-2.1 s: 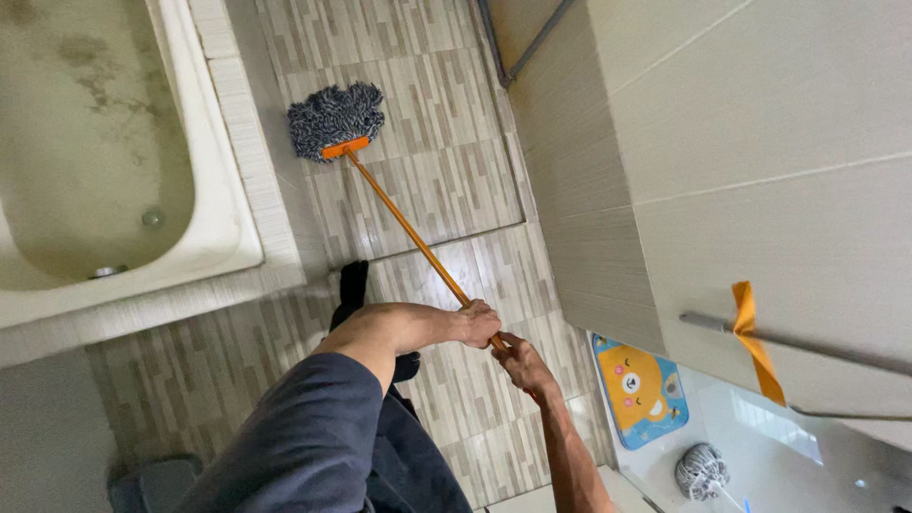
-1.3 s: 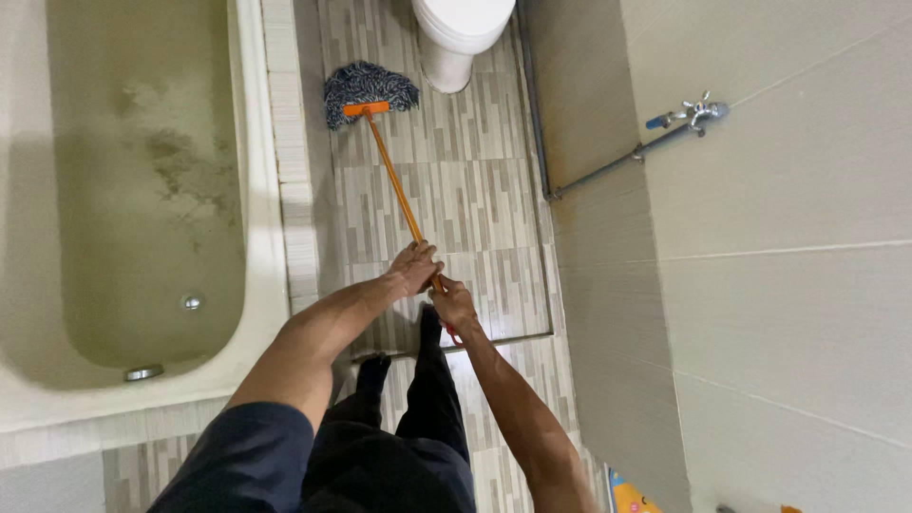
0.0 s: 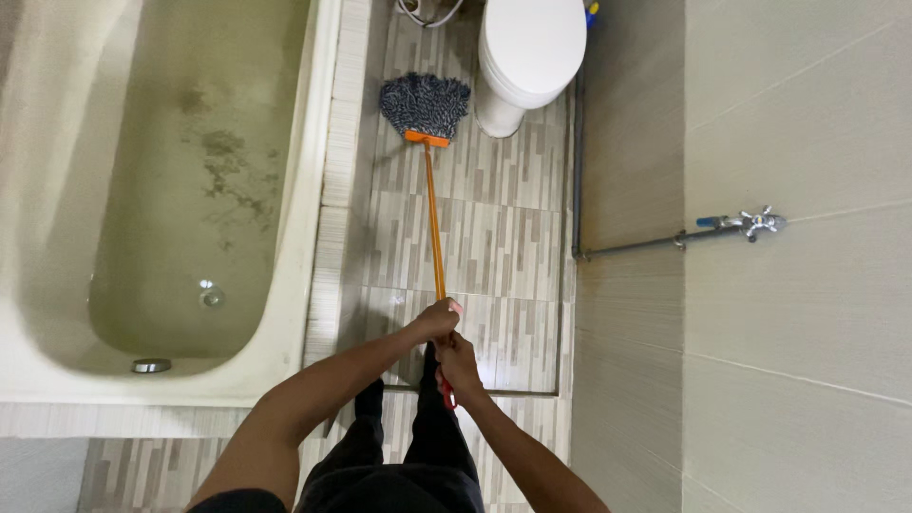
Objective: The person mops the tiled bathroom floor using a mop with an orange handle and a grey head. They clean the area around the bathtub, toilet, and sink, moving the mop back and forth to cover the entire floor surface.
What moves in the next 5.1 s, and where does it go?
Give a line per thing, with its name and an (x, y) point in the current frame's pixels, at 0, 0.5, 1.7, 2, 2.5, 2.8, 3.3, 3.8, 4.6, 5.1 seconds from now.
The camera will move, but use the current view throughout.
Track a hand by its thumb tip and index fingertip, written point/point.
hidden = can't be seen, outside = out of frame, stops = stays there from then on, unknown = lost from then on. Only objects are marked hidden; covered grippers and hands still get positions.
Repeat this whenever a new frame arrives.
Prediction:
mop with orange handle and grey head: (432, 192) (445, 143) outside outside (317, 500) (364, 341) (359, 498) outside outside (242, 472)
left hand: (452, 315)/(459, 307) (414, 274)/(413, 259) outside outside outside (328, 504)/(307, 485) outside outside outside outside
right hand: (440, 343)/(436, 346) (430, 232)/(428, 239) outside outside outside (358, 392)/(358, 383) (322, 477)/(317, 463) outside outside (230, 409)/(233, 395)

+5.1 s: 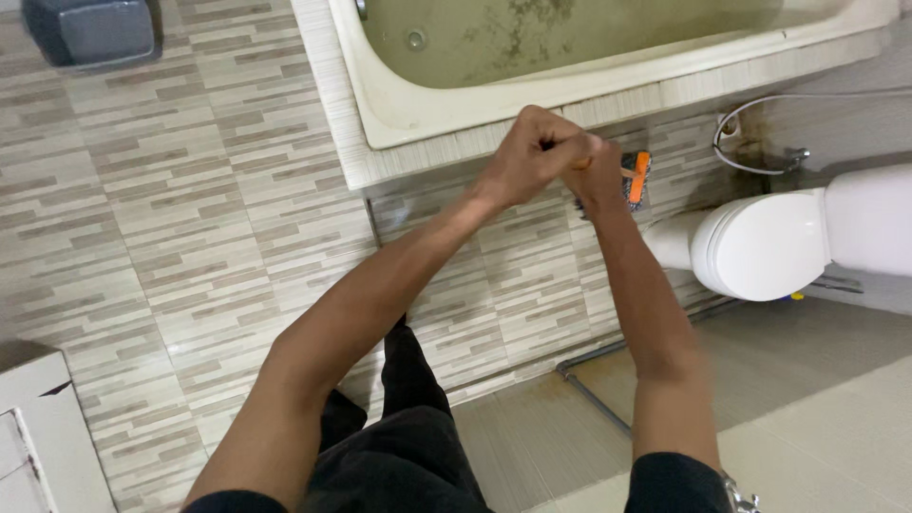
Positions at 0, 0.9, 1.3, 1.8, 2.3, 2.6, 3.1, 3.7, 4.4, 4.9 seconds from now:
mop with orange handle and grey head: (627, 174) (589, 172) (515, 222) (372, 316) (467, 289) (541, 229) (583, 250) (376, 419) (277, 473) (488, 320)
left hand: (587, 144)/(548, 173) (502, 172)/(507, 190) (432, 112)/(409, 173) (398, 242)/(398, 276) (561, 337)/(472, 353) (566, 297)/(525, 301) (503, 276)/(489, 297) (132, 501)/outside outside (390, 357)/(379, 387)
right hand: (556, 154)/(564, 151) (506, 192)/(516, 193) (415, 176)/(440, 193) (326, 240)/(333, 239) (462, 230)/(469, 239) (523, 228)/(530, 241) (520, 248)/(521, 243) (316, 306)/(345, 317) (280, 342)/(290, 333) (450, 296)/(460, 290)

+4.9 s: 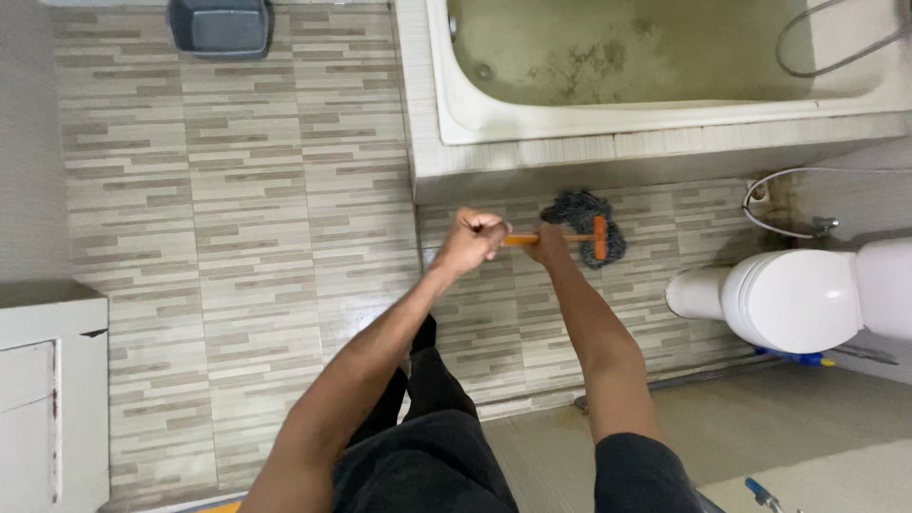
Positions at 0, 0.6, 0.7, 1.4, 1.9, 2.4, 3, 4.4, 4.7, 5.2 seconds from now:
mop with orange handle and grey head: (570, 238) (598, 241) (591, 245) (300, 367) (431, 348) (600, 302) (543, 363) (526, 403) (610, 334) (555, 367)
left hand: (505, 227)/(495, 248) (539, 223)/(519, 233) (526, 218)/(504, 231) (138, 236)/(144, 304) (442, 244)/(420, 296) (577, 272)/(583, 281) (463, 333)/(444, 363) (582, 386)/(525, 401) (585, 327)/(578, 349) (500, 315)/(469, 337)
right hand: (523, 242)/(532, 239) (539, 247)/(545, 238) (523, 240)/(531, 234) (287, 292)/(308, 298) (425, 262)/(430, 263) (560, 277)/(566, 282) (487, 325)/(490, 318) (506, 318)/(510, 297) (564, 309)/(576, 316) (489, 309)/(507, 314)

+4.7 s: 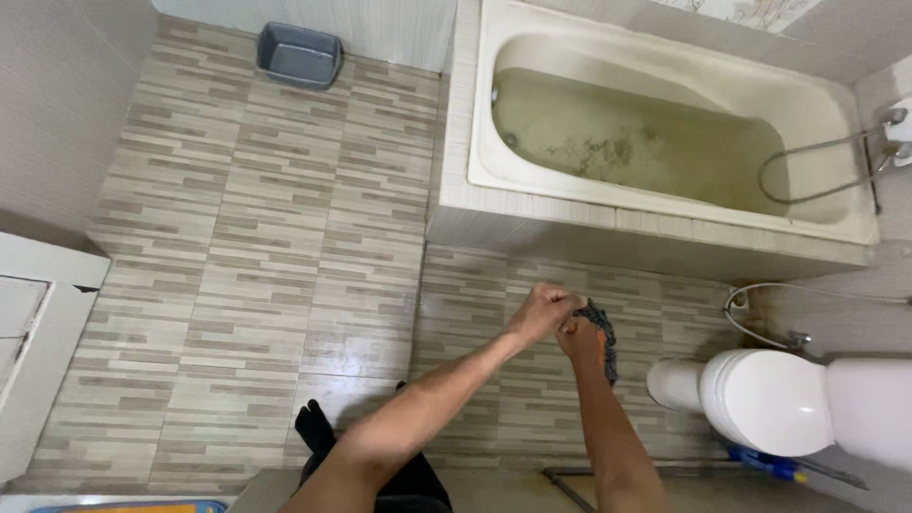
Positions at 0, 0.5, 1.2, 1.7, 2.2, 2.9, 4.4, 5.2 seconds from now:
mop with orange handle and grey head: (598, 335) (547, 348) (403, 383) (540, 405) (633, 449) (475, 411) (548, 437) (319, 334)
left hand: (582, 302)/(573, 322) (514, 268)/(485, 282) (485, 259)/(448, 285) (633, 362)/(599, 371) (580, 418)/(568, 429) (432, 252)/(383, 278) (506, 297)/(488, 325) (265, 109)/(256, 153)
right hand: (556, 323)/(566, 332) (491, 303)/(506, 313) (414, 306)/(423, 321) (541, 346)/(544, 352) (574, 422)/(580, 422) (399, 324)/(428, 337) (508, 361)/(516, 375) (321, 259)/(335, 272)

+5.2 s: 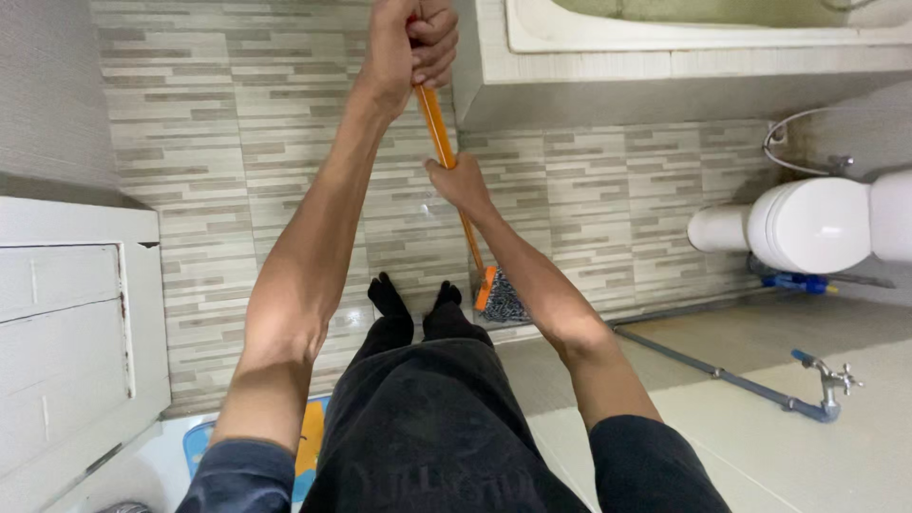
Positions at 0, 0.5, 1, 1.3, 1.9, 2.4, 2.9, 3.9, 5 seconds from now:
mop with orange handle and grey head: (469, 232) (448, 150) (469, 201) (496, 246) (551, 234) (567, 171) (547, 123) (787, 68) (606, 49)
left hand: outside/(401, 40) outside/(429, 14) outside/(433, 27) (499, 29)/(460, 71) (590, 22)/(551, 60) outside outside outside outside
right hand: (428, 160)/(443, 171) (423, 71)/(442, 94) (446, 131)/(457, 147) (471, 183)/(480, 193) (509, 182)/(515, 188) (471, 104)/(484, 115) (458, 75)/(470, 81) (730, 57)/(738, 56) (490, 48)/(508, 56)

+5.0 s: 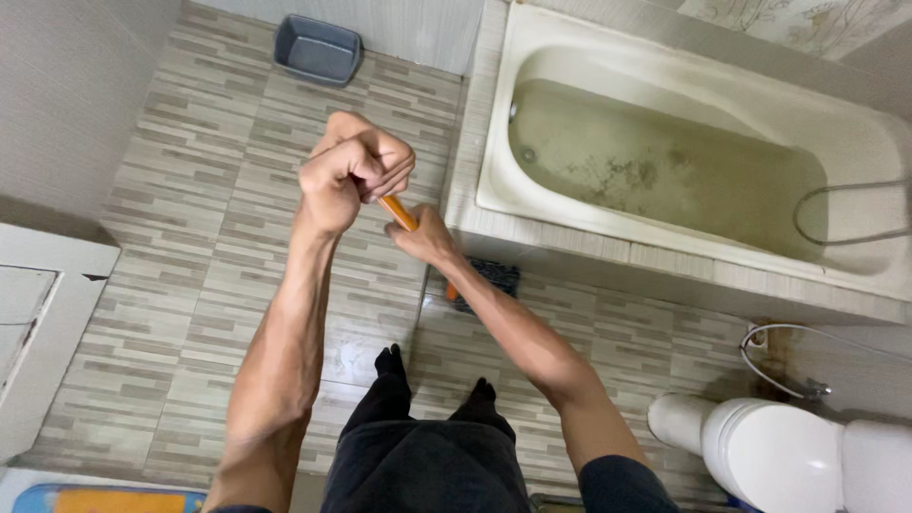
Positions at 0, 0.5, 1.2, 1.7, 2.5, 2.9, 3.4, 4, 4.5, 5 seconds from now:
mop with orange handle and grey head: (450, 278) (500, 317) (703, 387) (684, 387) (475, 447) (552, 474) (705, 451) (723, 451) (667, 470) (569, 505)
left hand: (368, 159)/(344, 177) (484, 256)/(450, 260) (698, 328)/(683, 335) (603, 332)/(592, 341) (575, 476)/(538, 456) (654, 477)/(618, 468) (850, 416)/(818, 409) (671, 348)/(662, 370) (606, 396)/(583, 417) outside
right hand: (390, 229)/(406, 240) (443, 265)/(450, 270) (655, 340)/(666, 337) (598, 342)/(609, 336) (435, 351)/(450, 351) (500, 375)/(518, 388) (640, 356)/(651, 362) (642, 390)/(646, 388) (556, 378)/(564, 380) (488, 402)/(513, 411)

